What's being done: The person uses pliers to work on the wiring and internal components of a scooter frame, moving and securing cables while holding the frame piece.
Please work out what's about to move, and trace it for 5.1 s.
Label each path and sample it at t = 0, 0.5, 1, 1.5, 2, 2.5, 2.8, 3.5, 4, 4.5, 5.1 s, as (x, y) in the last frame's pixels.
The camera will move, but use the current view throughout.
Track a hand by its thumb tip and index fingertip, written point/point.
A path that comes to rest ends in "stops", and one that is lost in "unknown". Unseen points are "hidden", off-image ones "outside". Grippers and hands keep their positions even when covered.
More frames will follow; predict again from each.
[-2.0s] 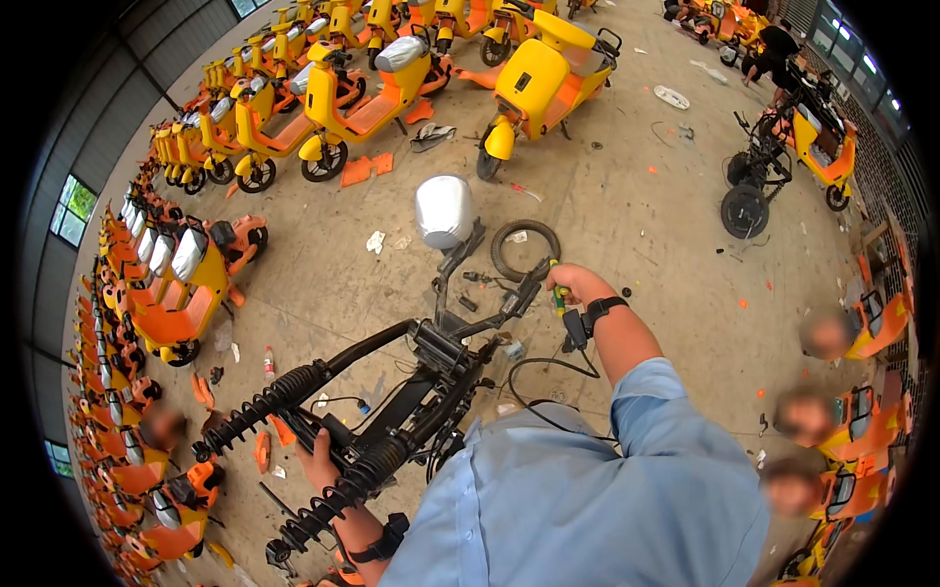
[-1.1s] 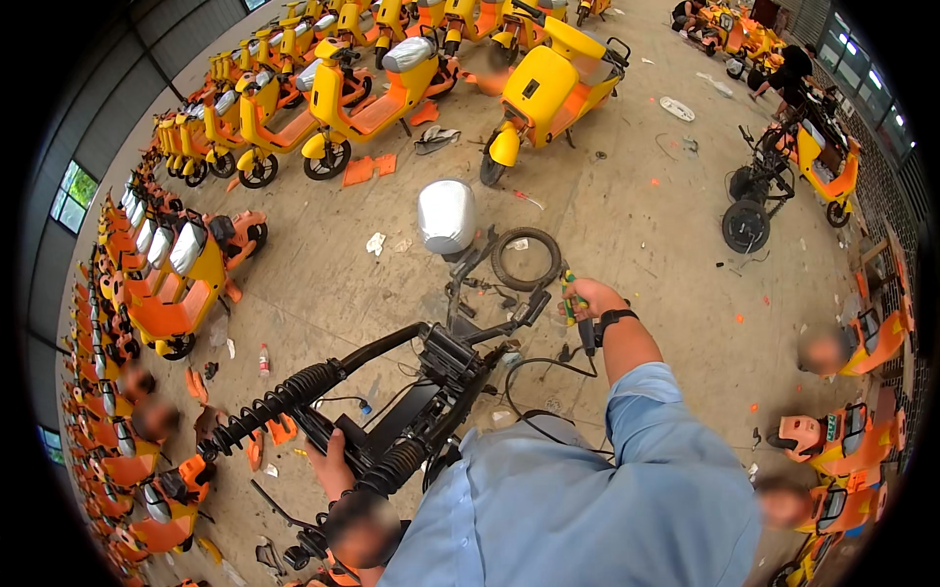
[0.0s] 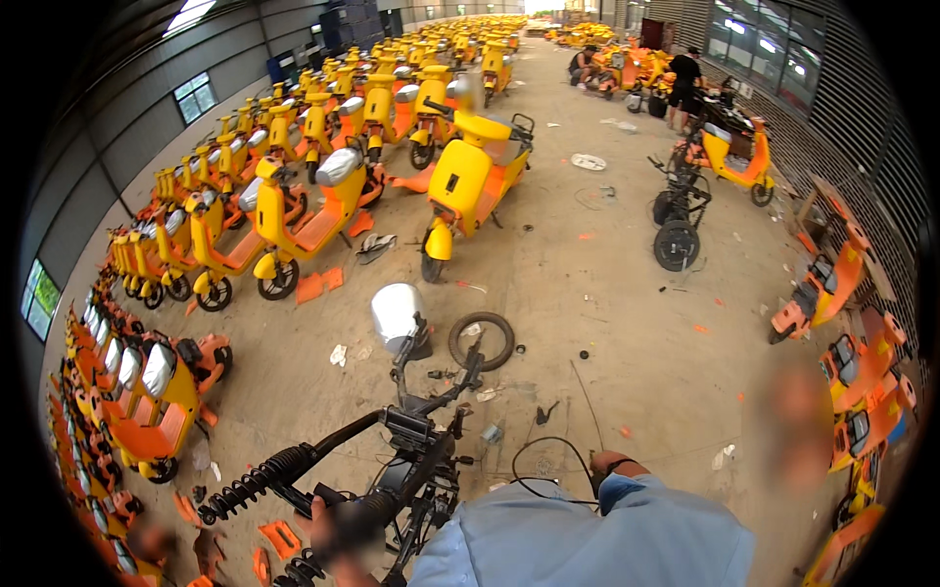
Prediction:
green and yellow pliers: (553, 379) (579, 400) (576, 430) (527, 398) (519, 364) (519, 357) (518, 357) (520, 356) (516, 354) (525, 351) (514, 305)
left hand: (320, 490)/(319, 492) (330, 474)/(320, 474) (330, 481)/(323, 482) (319, 512)/(310, 509) (317, 527)/(309, 519) (319, 523)/(310, 517) (320, 526)/(310, 520) (318, 527)/(308, 522) (319, 525)/(308, 520) (318, 518)/(308, 513) (314, 513)/(306, 509)
right hand: (598, 469)/(600, 468) (590, 411)/(573, 400) (572, 429)/(561, 430) (520, 399)/(515, 399) (518, 364)/(516, 364) (514, 358)/(515, 357) (516, 356)/(515, 357) (509, 353)/(514, 359) (509, 354)/(513, 357) (517, 351)/(517, 358) (511, 332)/(519, 304)

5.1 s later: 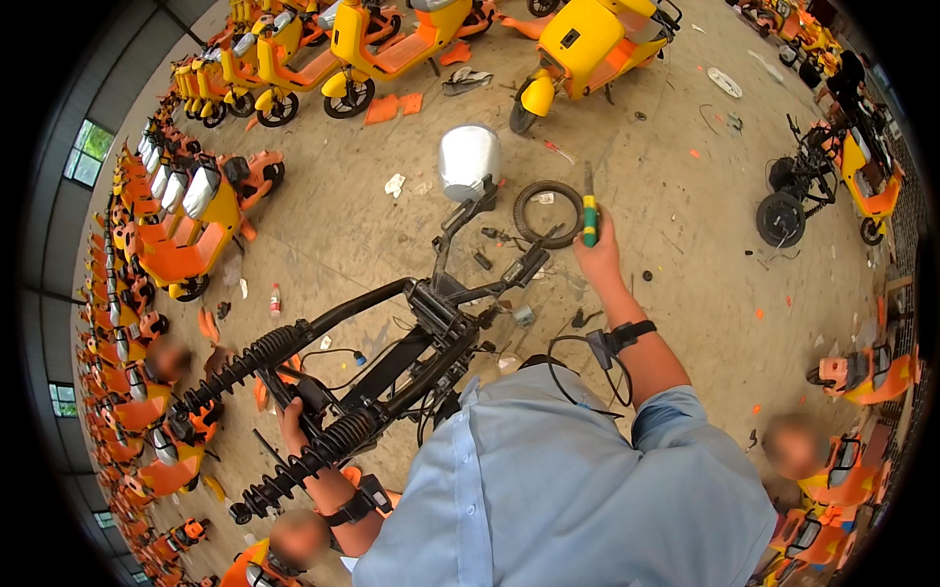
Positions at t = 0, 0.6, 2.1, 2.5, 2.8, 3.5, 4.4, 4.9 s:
green and yellow pliers: (589, 208) (544, 276) (560, 253) (585, 176) (550, 249) (641, 151) (586, 303) (606, 401)
black scooter frame with shock absorbers: (398, 355) (397, 358) (389, 361) (391, 365) (385, 368) (393, 371) (387, 378) (384, 396)
left hand: (292, 402)/(288, 391) (288, 402)/(290, 396) (289, 409)/(292, 400) (290, 413)/(292, 406) (289, 415)/(291, 409) (281, 414)/(289, 418) (284, 404)/(289, 404) (287, 403)/(291, 408)
right hand: (575, 239)/(595, 209) (557, 302)/(559, 288) (569, 271)/(577, 261) (569, 220)/(574, 205) (558, 284)/(561, 283) (588, 189)/(590, 178) (587, 341)/(588, 343) (615, 425)/(617, 429)

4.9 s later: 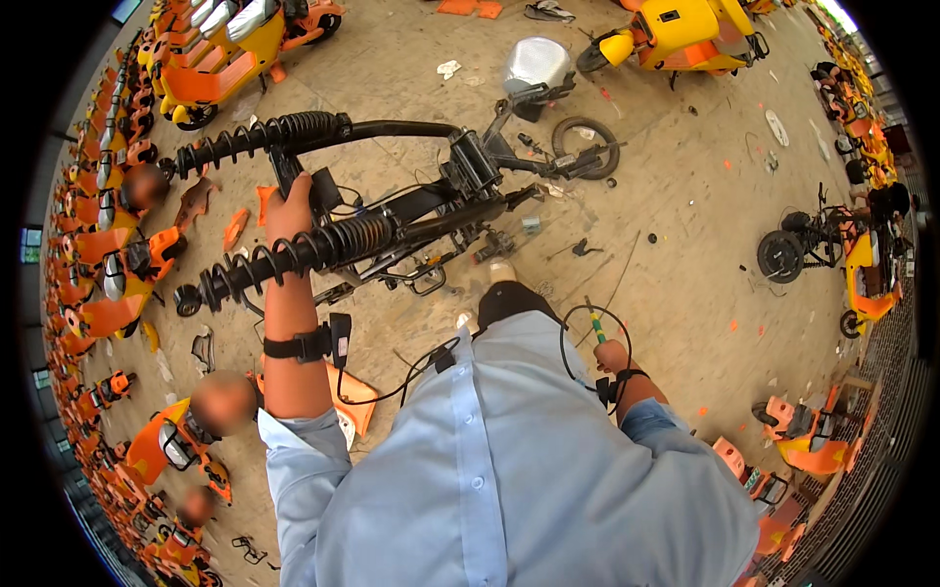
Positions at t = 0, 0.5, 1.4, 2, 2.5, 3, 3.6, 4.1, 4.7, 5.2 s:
green and yellow pliers: (596, 323) (568, 296) (605, 295) (603, 257) (628, 191) (632, 170) (618, 168) (605, 175) (598, 190) (580, 213)
black scooter frame with shock absorbers: (414, 203) (411, 202) (420, 189) (422, 190) (444, 171) (434, 183) stops
left hand: (307, 171)/(300, 190) (312, 169)/(303, 186) (308, 171)/(300, 180) (299, 183)/(290, 189) (298, 189)/(298, 192) (301, 188)/(296, 200) (298, 190)/(293, 202) (295, 193)/(290, 203) (301, 182)/(300, 195) (303, 176)/(300, 187)
right hand: (598, 350)/(597, 355) (584, 331)/(586, 332) (611, 324)/(611, 328) (612, 280)/(614, 283) (610, 216)/(613, 212) (620, 188)/(618, 195) (609, 191)/(613, 193) (605, 204)/(610, 206) (596, 219)/(592, 210) (593, 247)/(586, 229)

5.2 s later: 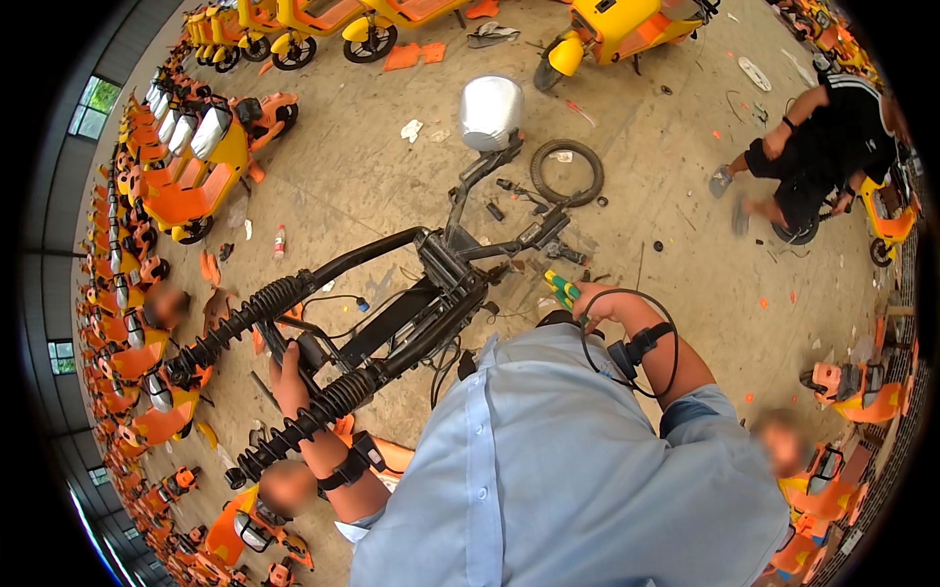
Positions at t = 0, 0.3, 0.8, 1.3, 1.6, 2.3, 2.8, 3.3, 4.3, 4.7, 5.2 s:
green and yellow pliers: (555, 282) (550, 282) (547, 278) (539, 277) (538, 277) (538, 278) (533, 283) (533, 280) (547, 276) (552, 280) (560, 294)
left hand: (288, 343)/(291, 343) (288, 344)/(292, 344) (290, 343)/(293, 344) (290, 342)/(292, 344) (292, 343)/(295, 343) (295, 336)/(297, 340) (302, 328)/(300, 329) (302, 328)/(298, 330) (290, 343)/(290, 340) (285, 350)/(289, 349) (280, 371)/(284, 368)
right hand: (573, 316)/(567, 292) (581, 307)/(573, 280) (576, 293)/(568, 259) (563, 282)/(558, 254) (564, 284)/(562, 258) (563, 300)/(562, 267) (557, 309)/(563, 272) (555, 304)/(560, 271) (576, 293)/(572, 270) (581, 297)/(575, 277) (581, 310)/(576, 283)

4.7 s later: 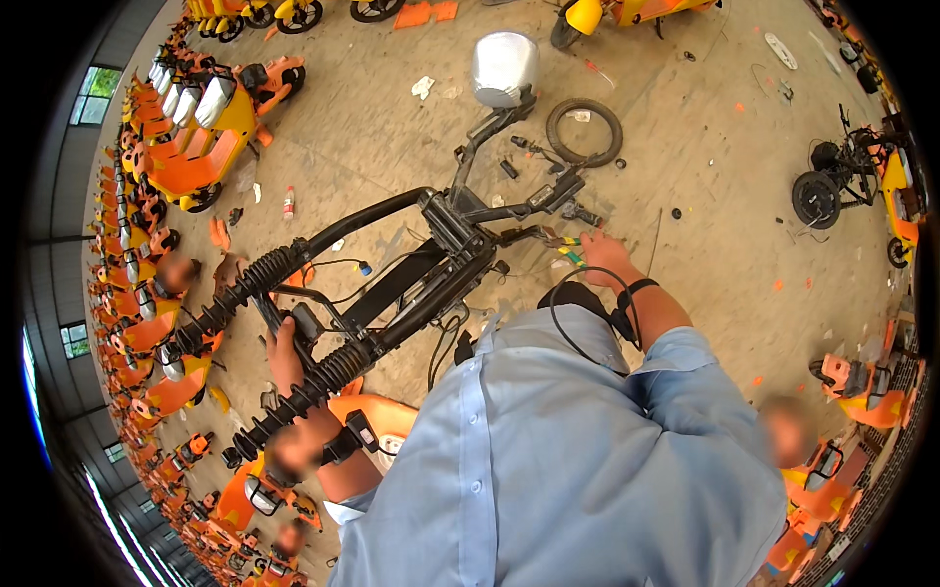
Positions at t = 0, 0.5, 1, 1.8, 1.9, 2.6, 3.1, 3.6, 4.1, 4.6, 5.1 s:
green and yellow pliers: (566, 245) (573, 259) (571, 254) (542, 245) (542, 243) (555, 246) (559, 241) (556, 241) (548, 240) (549, 233) (549, 232)
black scooter frame with shock absorbers: (407, 273) (408, 271) (405, 270) (381, 292) (379, 292) (389, 284) (400, 271) (405, 273) (386, 287) (370, 297) (379, 293)
left hand: (284, 318)/(289, 316) (279, 339)/(284, 335) (280, 329)/(286, 325) (287, 324)/(293, 323) (287, 323)/(293, 323) (283, 329)/(289, 326) (285, 317)/(288, 318) (290, 315)/(293, 314) (286, 317)/(292, 314) (282, 317)/(285, 312) (283, 317)/(285, 311)
right hand: (595, 265)/(589, 243) (594, 277)/(590, 250) (583, 275)/(590, 247) (571, 264)/(571, 238) (571, 263)/(571, 238) (589, 257)/(582, 240) (589, 257)/(582, 236) (589, 246)/(583, 232) (578, 245)/(574, 223) (579, 234)/(575, 209) (583, 234)/(577, 212)

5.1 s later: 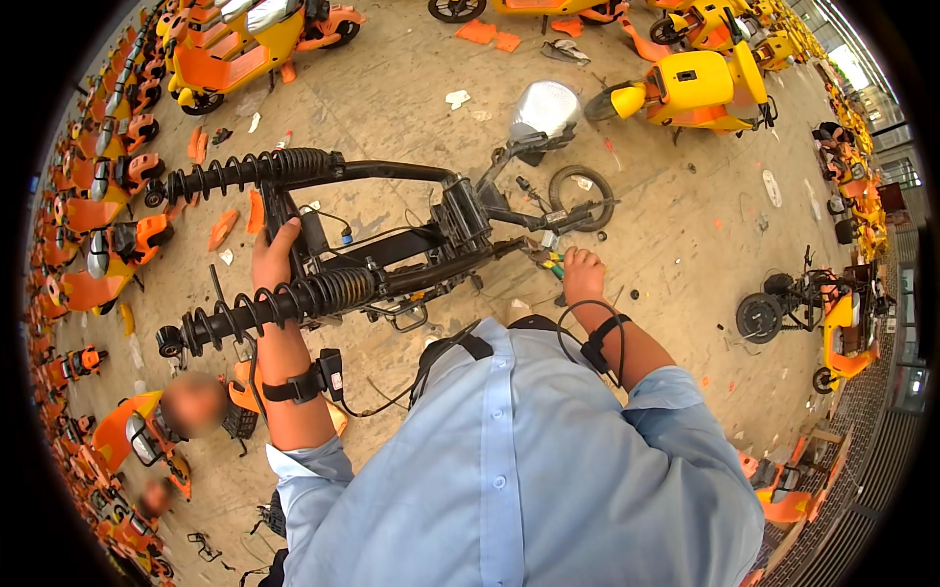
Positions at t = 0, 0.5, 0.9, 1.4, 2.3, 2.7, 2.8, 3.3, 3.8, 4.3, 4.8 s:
green and yellow pliers: (548, 258) (560, 266) (557, 263) (541, 253) (550, 271) (552, 280) (554, 283) (557, 293) (548, 298) stops
left hand: (292, 218)/(285, 219) (292, 220)/(289, 223) (289, 223)/(288, 227) (296, 221)/(294, 225) (285, 230)/(282, 233) (273, 236)/(271, 240) (270, 235)/(270, 241) (263, 239)/(266, 251) (253, 237)/(260, 253) (267, 227)/(269, 238) (268, 223)/(270, 239)
right hand: (576, 270)/(579, 249) (587, 293)/(590, 254) (583, 290)/(588, 252) (563, 269)/(571, 261) (569, 285)/(576, 280) (570, 298)/(577, 291) (569, 302)/(577, 294) (564, 316)/(572, 309) (542, 317)/(559, 317) (533, 319)/(547, 318) (539, 317)/(548, 316)

